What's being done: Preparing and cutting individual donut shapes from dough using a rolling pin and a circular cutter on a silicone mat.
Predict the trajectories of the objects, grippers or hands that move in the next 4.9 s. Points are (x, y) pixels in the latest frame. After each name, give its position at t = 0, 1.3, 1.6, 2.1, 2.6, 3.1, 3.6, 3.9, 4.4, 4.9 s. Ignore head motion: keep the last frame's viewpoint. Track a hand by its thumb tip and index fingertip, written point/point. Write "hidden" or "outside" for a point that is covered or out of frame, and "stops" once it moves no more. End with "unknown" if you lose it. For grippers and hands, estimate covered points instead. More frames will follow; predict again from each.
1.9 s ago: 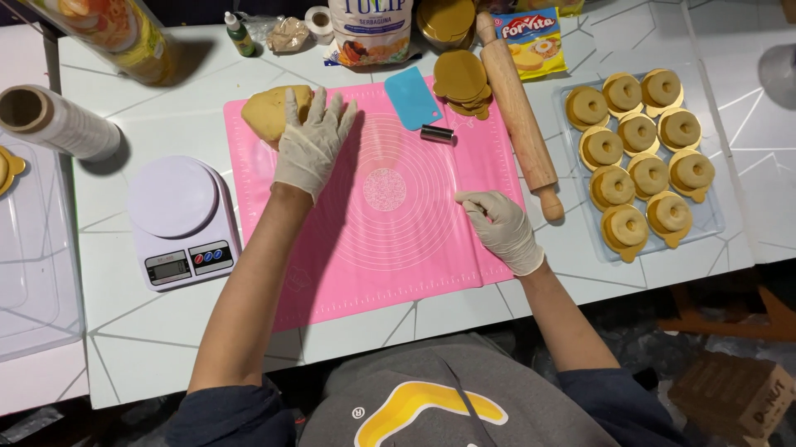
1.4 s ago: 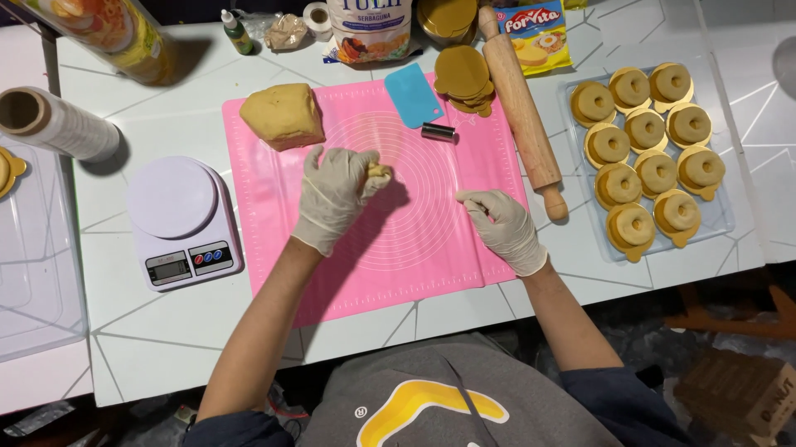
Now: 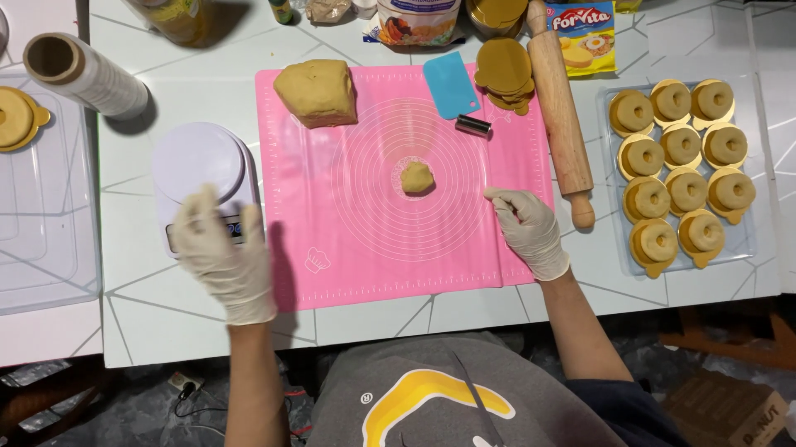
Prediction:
small dough piece: (417, 178) (189, 155) (196, 162) stops
blue plastic dough scraper: (450, 86) (450, 86) (450, 86) (450, 86) (450, 86) (443, 82) (427, 73) (394, 86) (335, 115) (350, 131)
left hand: (251, 206)/(208, 186) (249, 148)/(222, 120) (415, 194)/(408, 160) (410, 194)/(411, 164) (380, 176)/(382, 164) (352, 166)/(353, 163) (347, 166)/(347, 161) (356, 161)/(354, 150) (354, 160)/(351, 148) (350, 159)/(346, 143)
right hand: (494, 201)/(487, 193) (491, 201)/(484, 193) (492, 201)/(485, 193) (494, 201)/(486, 193) (493, 200)/(482, 188) (445, 93)/(467, 66) (412, 96)/(443, 48) (390, 93)/(384, 76) (335, 121)/(340, 113) (358, 140)/(360, 134)

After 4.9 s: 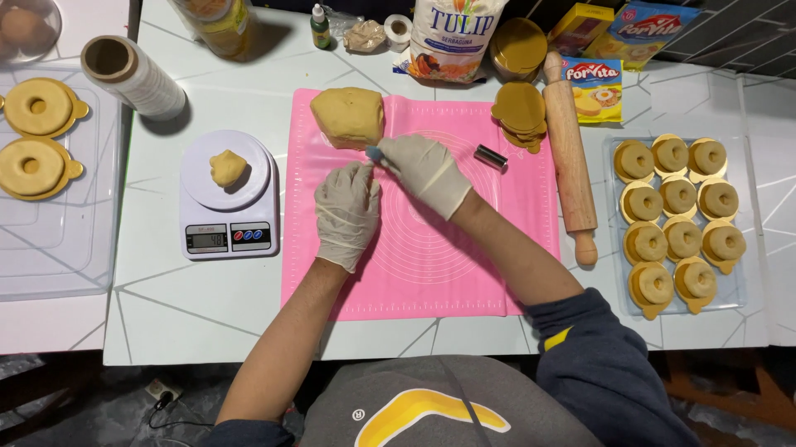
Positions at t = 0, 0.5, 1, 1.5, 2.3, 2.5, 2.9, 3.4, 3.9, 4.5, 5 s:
blue plastic dough scraper: (374, 154) (470, 191) (471, 192) (460, 197) (462, 195) (463, 196) (469, 192) (470, 192) (469, 192) (396, 139) (366, 138)
left hand: (373, 180)/(372, 165) (388, 180)/(375, 145) (384, 125)/(377, 86) (452, 199)/(436, 167) (202, 158)/(207, 164) (186, 153)/(201, 167) (394, 180)/(391, 172) (392, 181)/(390, 175) (378, 174)/(377, 165) (369, 176)/(350, 146) (367, 178)/(349, 148)
right hand: (382, 163)/(384, 157) (468, 172)/(466, 167) (476, 176)/(475, 167) (461, 190)/(462, 178) (472, 187)/(466, 171) (472, 187)/(465, 171) (475, 184)/(475, 170) (477, 184)/(476, 168) (476, 183)/(476, 168) (400, 142)/(391, 136) (380, 142)/(381, 135)

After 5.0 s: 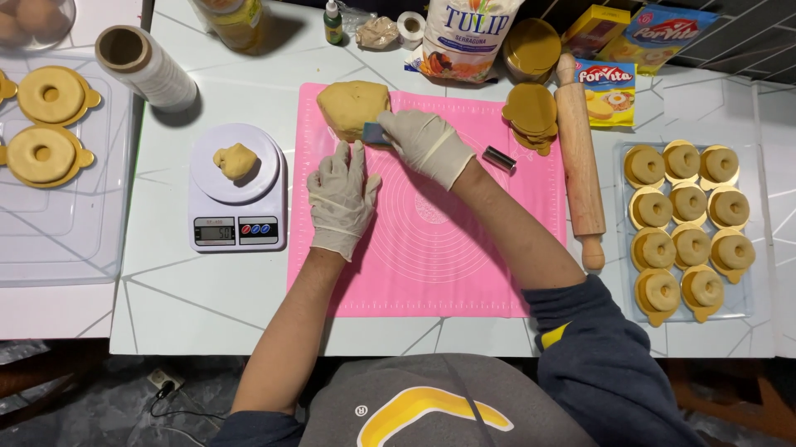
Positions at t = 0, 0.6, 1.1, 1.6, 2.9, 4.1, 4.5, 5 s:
small dough piece: (236, 161) (236, 161) (236, 161) (236, 161) (226, 157) (389, 187) (388, 190) (423, 200)
blue plastic dough scraper: (376, 133) (456, 181) (444, 176) (390, 150) (509, 137) (449, 95) (381, 94) (395, 107)
left hand: (375, 174)/(358, 142) (386, 174)/(395, 145) (384, 159)/(368, 154) (366, 167)/(356, 169) (300, 142)/(290, 132) (405, 190)/(391, 184) (407, 198)/(385, 170) (433, 214)/(420, 192)
right hand: (389, 138)/(390, 131) (457, 178)/(459, 174) (447, 174)/(453, 157) (399, 157)/(397, 147) (516, 132)/(540, 99) (466, 100)/(463, 78) (388, 116)/(376, 93) (427, 217)/(427, 178)

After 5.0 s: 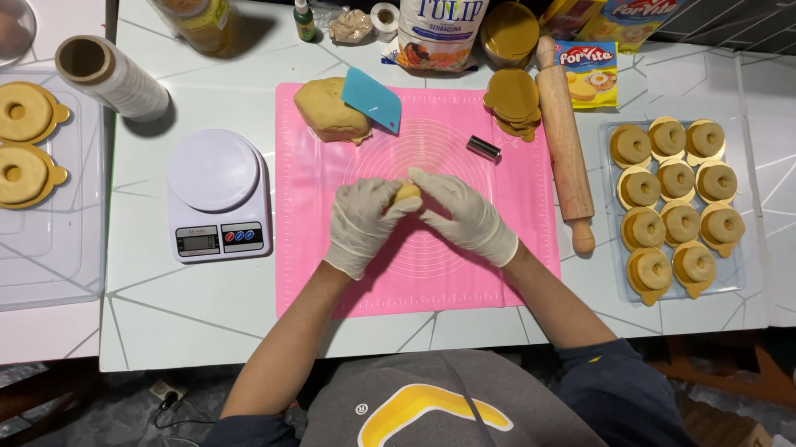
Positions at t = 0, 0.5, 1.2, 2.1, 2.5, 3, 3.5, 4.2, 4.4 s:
small dough piece: (407, 194) (413, 198) (421, 201) (429, 204) (421, 201) (415, 198) (428, 194) (435, 192) (437, 199)
small metal cylinder cutter: (484, 148) (484, 148) (484, 148) (484, 148) (478, 109) (452, 97) stops
left hand: (417, 207)/(403, 185) (412, 204)/(403, 195) (419, 214)/(418, 184) (432, 215)/(436, 177) (428, 213)/(427, 178) (423, 217)/(415, 180) (446, 215)/(425, 172) (439, 199)/(439, 167) (432, 208)/(440, 172)
right hand: (411, 210)/(407, 171) (410, 218)/(418, 180) (421, 216)/(424, 181) (466, 178)/(469, 149) (469, 124)/(477, 102) (436, 104)/(448, 90) (454, 180)/(442, 164) (437, 195)/(435, 191) (510, 160)/(522, 133)

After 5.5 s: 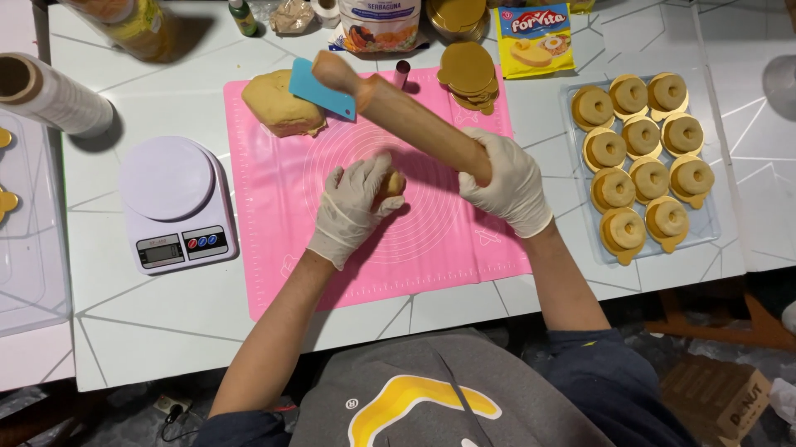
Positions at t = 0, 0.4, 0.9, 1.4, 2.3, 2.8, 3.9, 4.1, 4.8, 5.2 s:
small dough piece: (393, 184) (383, 175) (362, 157) stops
wooden rolling pin: (420, 125) (382, 175) (378, 181) (378, 186) (373, 192) (373, 197) (371, 171) (368, 160) (363, 160) (359, 153)
left hand: (406, 199)/(389, 161) (360, 163)/(358, 120) (371, 183)/(362, 149) (367, 188)/(354, 172) (387, 166)/(376, 137) (374, 180)/(349, 145) (363, 138)/(341, 160) (359, 120)/(335, 149) (359, 119)/(337, 149) (368, 118)/(353, 81)
right hand: (464, 175)/(467, 135) (418, 193)/(407, 152) (399, 180)/(398, 159) (399, 183)/(395, 159) (395, 199)/(394, 155) (394, 204)/(394, 165) (396, 140)/(409, 144) (385, 121)/(400, 127) (396, 124)/(403, 135) (388, 108)/(392, 96)

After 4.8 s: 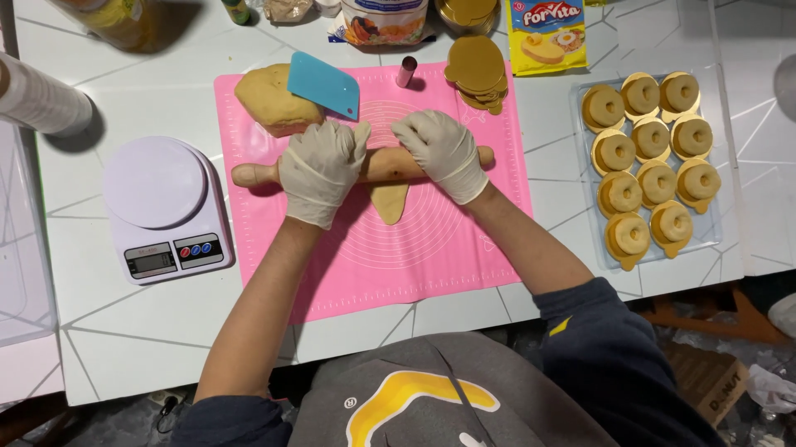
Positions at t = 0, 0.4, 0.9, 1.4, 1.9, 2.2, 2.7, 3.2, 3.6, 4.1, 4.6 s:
wooden rolling pin: (367, 166) (363, 159) (364, 168) (359, 151) (354, 148) (370, 188) (364, 155) (373, 202) (368, 199) (402, 150) (371, 166)
left hand: (363, 123)/(338, 154) (372, 123)/(357, 81) (367, 141)/(354, 96) (371, 174)/(353, 132) (359, 170)/(334, 131) (365, 207)/(341, 168) (340, 119)/(328, 64) (366, 231)/(357, 181) (422, 304)/(418, 253) (414, 293)/(414, 276) (353, 180)/(335, 131)
right hand: (402, 128)/(409, 139) (393, 112)/(397, 97) (395, 126)/(394, 91) (387, 107)/(393, 105) (395, 132)/(397, 105) (409, 157)/(417, 158) (404, 81)/(409, 93) (403, 215)/(409, 172) (400, 220)/(413, 180) (446, 190)/(466, 143) (400, 182)/(398, 139)

